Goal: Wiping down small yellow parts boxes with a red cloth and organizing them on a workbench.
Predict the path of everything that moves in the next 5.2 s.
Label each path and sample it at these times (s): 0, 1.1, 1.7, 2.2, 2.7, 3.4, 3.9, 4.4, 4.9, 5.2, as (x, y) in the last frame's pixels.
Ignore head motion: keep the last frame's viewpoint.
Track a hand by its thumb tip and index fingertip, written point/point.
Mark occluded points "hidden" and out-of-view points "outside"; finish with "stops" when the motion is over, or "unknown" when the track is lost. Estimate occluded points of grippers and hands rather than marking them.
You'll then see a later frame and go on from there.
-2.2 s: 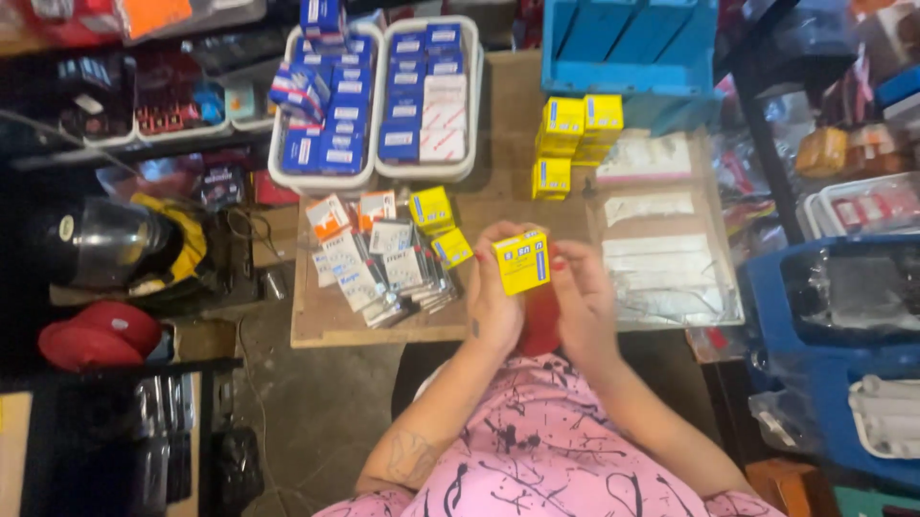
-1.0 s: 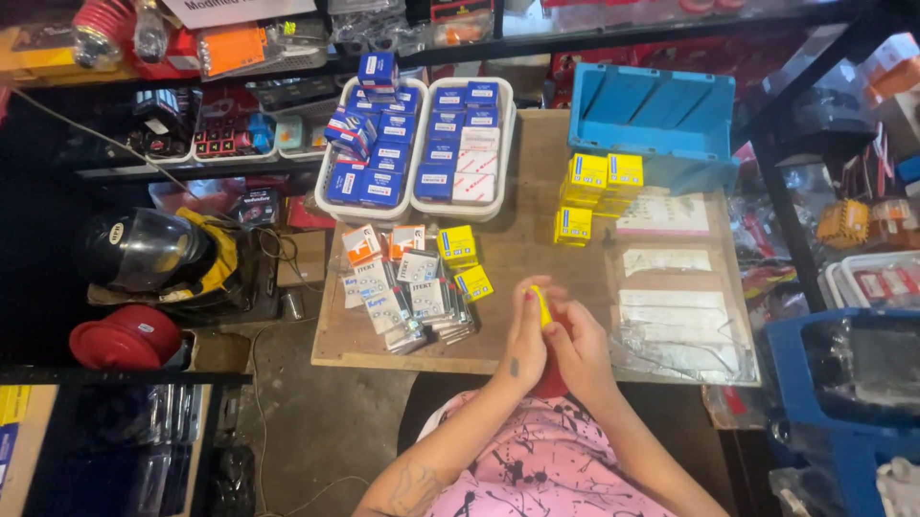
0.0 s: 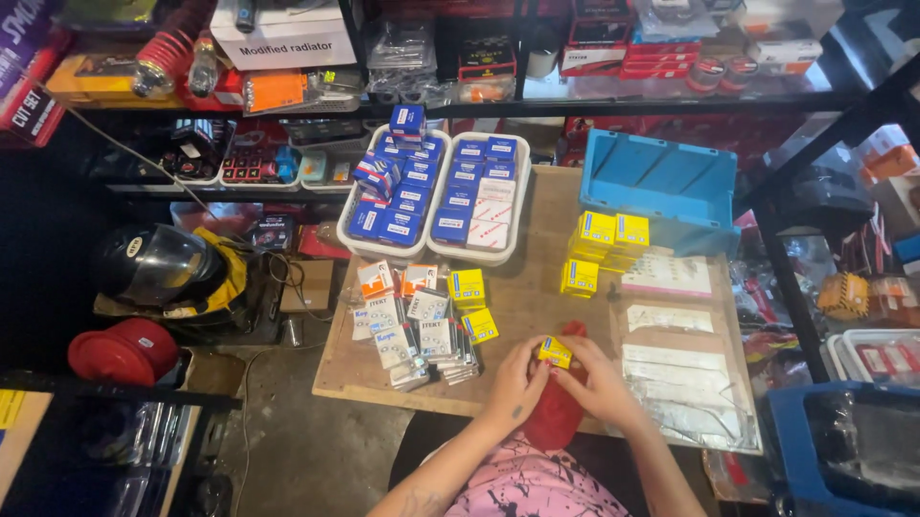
red cloth: (555, 405) (555, 405) (555, 405) (555, 405) (555, 405) (580, 379) (615, 433) (571, 418) (549, 415) (514, 453)
small yellow parts box: (555, 352) (587, 345) (614, 328) (607, 315) (576, 297) (569, 311) stops
small yellow parts box: (480, 326) (480, 326) (480, 326) (480, 326) (480, 326) (495, 354) (541, 379) (530, 400) (524, 418) (503, 417)
left hand: (546, 366)/(545, 337) (566, 358)/(560, 356) (563, 362)/(556, 357) (582, 403)/(559, 381) (586, 360)/(554, 304) (572, 419)/(545, 375) (537, 410)/(517, 343) (554, 424)/(522, 358) (554, 430)/(538, 389) (586, 455)/(529, 366)
right hand: (559, 378)/(559, 342) (587, 373)/(610, 373) (610, 349)/(640, 325) (609, 337)/(640, 332) (579, 321)/(593, 310) (667, 388)/(671, 380) (540, 396)/(533, 385) (559, 366)/(567, 358) (569, 390)/(578, 389) (631, 416)/(613, 378)

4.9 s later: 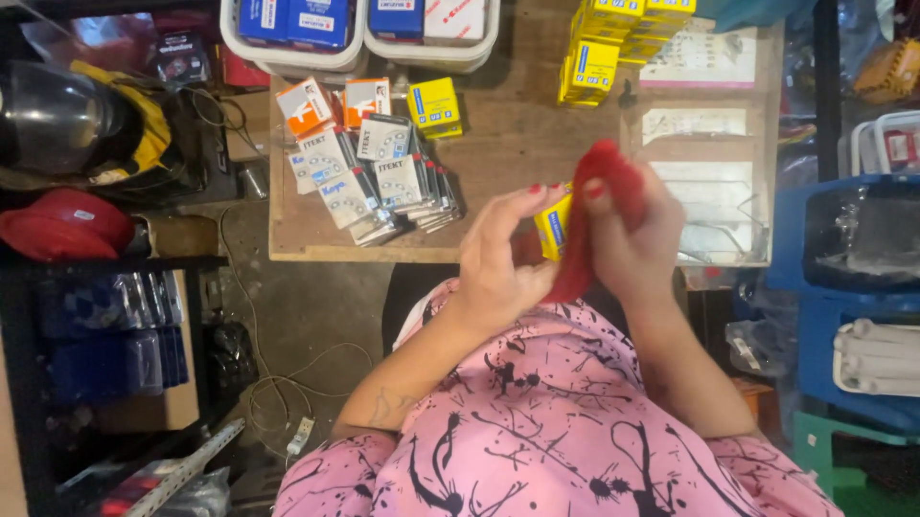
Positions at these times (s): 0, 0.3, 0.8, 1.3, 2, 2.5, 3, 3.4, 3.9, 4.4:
red cloth: (592, 215) (619, 284) (606, 256) (641, 225) (576, 226) (588, 235) (553, 252) (569, 239) (569, 233) (617, 241)
small yellow parts box: (555, 225) (545, 221) (545, 205) (563, 214) (556, 215) (551, 200) (528, 202) (516, 188) (568, 202) (561, 227)
left hand: (561, 234)/(545, 188) (606, 259)/(532, 160) (544, 199)/(537, 177) (551, 207)/(548, 181) (537, 204)/(541, 195) (507, 174)/(536, 167) (493, 182)/(524, 166) (484, 171)/(507, 147) (552, 215)/(568, 159) (509, 196)/(535, 122)
right hand: (580, 186)/(590, 184) (668, 207)/(644, 162) (648, 206)/(642, 167) (699, 145)/(678, 145) (563, 191)/(566, 188) (616, 181)/(638, 193) (532, 222)/(549, 165) (598, 206)/(627, 167) (609, 163)/(615, 155) (665, 195)/(679, 176)

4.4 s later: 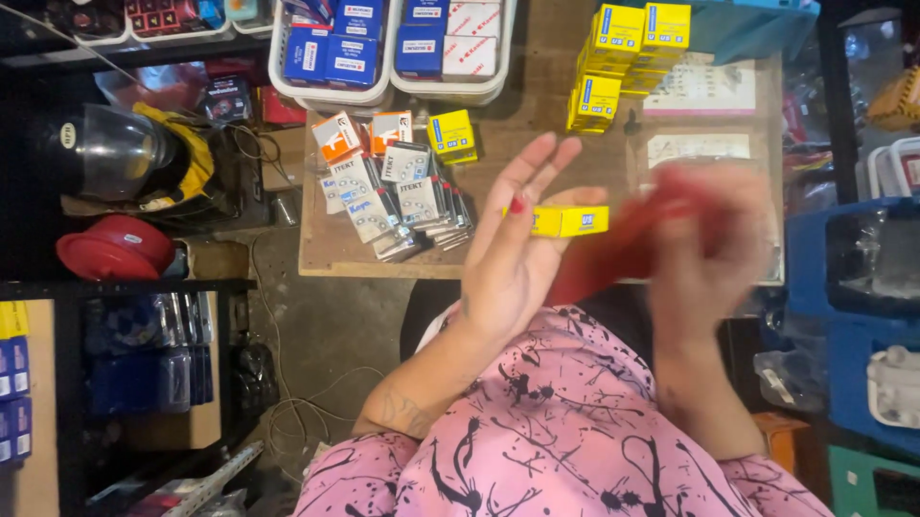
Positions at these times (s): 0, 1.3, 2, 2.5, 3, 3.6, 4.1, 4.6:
red cloth: (625, 244) (581, 231) (581, 231) (569, 252) (620, 236) (648, 280) (656, 269) (588, 294)
small yellow parts box: (569, 221) (611, 86) stops
small yellow parts box: (450, 132) (450, 132) (476, 143) (492, 150) (653, 180) (635, 221) (624, 230) (603, 217)
left hand: (525, 202)/(549, 141) (555, 217)/(541, 171) (474, 131)/(467, 117) (478, 128)/(476, 119) (586, 198)/(642, 148) (636, 241)/(602, 168) (633, 275)/(592, 162) (602, 255)/(586, 172)
right hand: (668, 202)/(681, 185) (591, 122)/(626, 68) (594, 159)/(623, 130) (595, 207)/(603, 197) (604, 211)/(681, 119) (665, 232)/(626, 177) (695, 241)/(669, 150) (649, 221)/(592, 175)

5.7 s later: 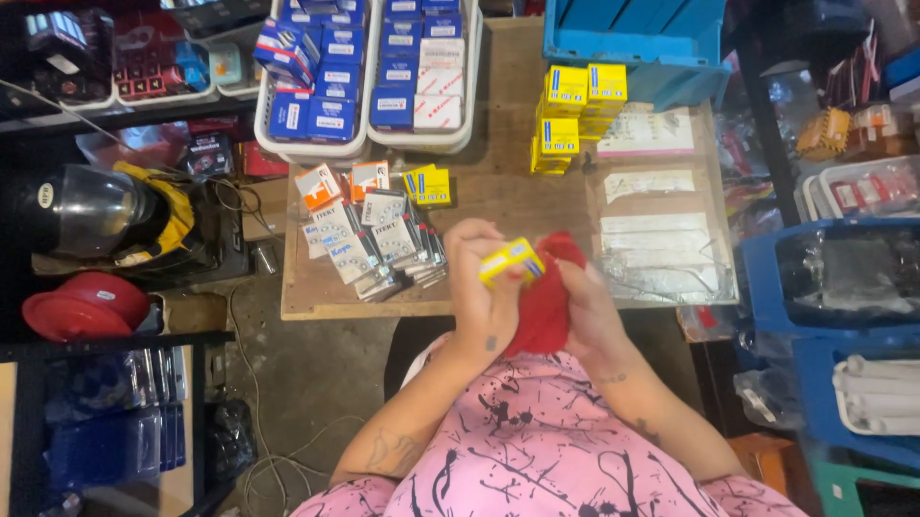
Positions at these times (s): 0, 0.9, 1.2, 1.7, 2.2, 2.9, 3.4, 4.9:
red cloth: (546, 302) (578, 292) (573, 278) (560, 304) (558, 245) (558, 245) (558, 245) (598, 288)
small yellow parts box: (510, 264) (496, 268) (536, 264) (540, 274) (534, 257) (549, 275) (578, 135) (574, 134)
small yellow parts box: (431, 185) (431, 185) (431, 185) (431, 185) (431, 185) (431, 185) (431, 185) (530, 251)
left hand: (522, 270)/(510, 250) (518, 277)/(465, 209) (561, 303)/(507, 211) (557, 287)/(503, 222) (536, 273)/(509, 206) (532, 272)/(514, 198) (572, 181)/(535, 147) (532, 262)/(526, 199)
right hand: (555, 256)/(547, 245) (657, 253)/(597, 217) (542, 281)/(550, 248) (592, 250)/(573, 203) (573, 303)/(567, 241) (554, 316)/(555, 240) (582, 160)/(602, 103) (680, 239)/(687, 230)

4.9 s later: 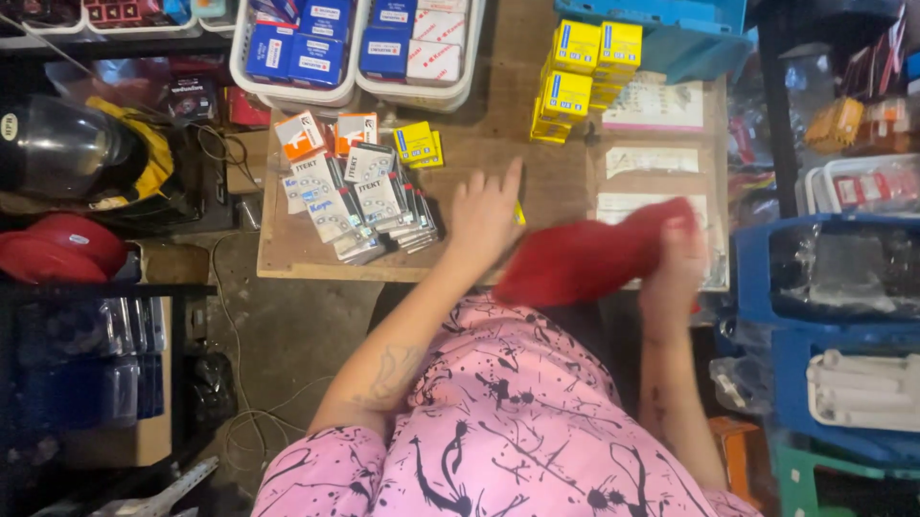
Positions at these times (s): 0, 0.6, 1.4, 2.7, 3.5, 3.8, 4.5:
red cloth: (592, 258) (582, 244) (544, 205) (589, 247) (578, 217) (555, 231) (539, 229)
small yellow parts box: (517, 214) (508, 203) (511, 223) (562, 219) (543, 184) (518, 187) (502, 210)
left hand: (519, 226)/(517, 159) (509, 241)/(482, 176) (525, 247)/(495, 181) (556, 247)/(525, 195) (508, 202)/(518, 179) (494, 195)/(499, 168) (515, 247)/(488, 148)
right hand: (675, 210)/(682, 201) (496, 227)/(498, 216) (535, 209)/(542, 204) (583, 199)/(591, 196) (525, 237)/(542, 189) (520, 216)/(538, 192) (564, 172)/(570, 147)

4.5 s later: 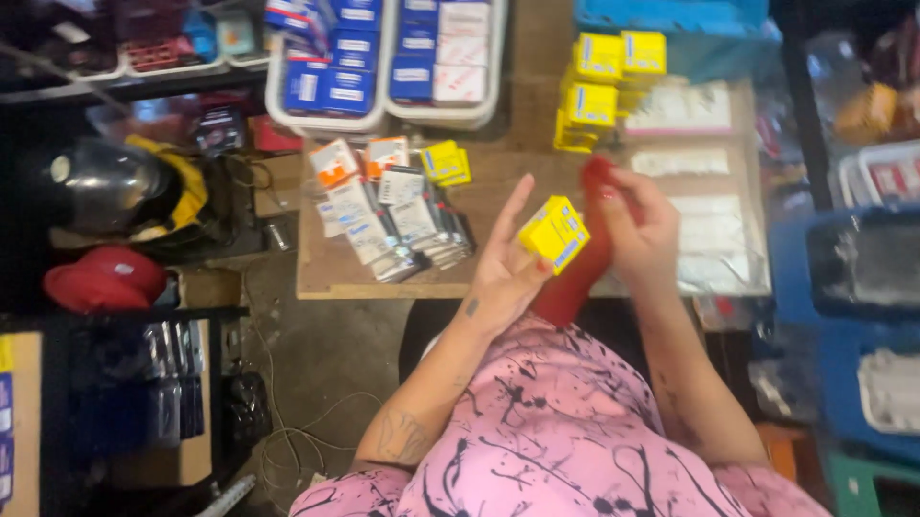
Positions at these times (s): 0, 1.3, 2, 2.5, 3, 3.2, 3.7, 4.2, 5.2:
red cloth: (581, 251) (570, 253) (570, 253) (570, 253) (570, 253) (570, 253) (570, 253) (576, 275) (598, 220)
small yellow parts box: (553, 234) (620, 110) (613, 105) stops
small yellow parts box: (443, 159) (443, 159) (443, 159) (443, 159) (443, 159) (455, 163) (497, 180) (532, 220) (537, 244)
left hand: (557, 269)/(526, 176) (553, 271)/(550, 238) (322, 151)/(288, 105) (233, 183)/(172, 127) unknown
right hand: (600, 195)/(604, 172) (613, 138)/(658, 84) (625, 193)/(639, 130) (631, 286)/(632, 217) (494, 171)/(489, 158) (464, 186)/(455, 151) (500, 211)/(500, 162) (617, 276)/(627, 262) (541, 241)/(543, 231)

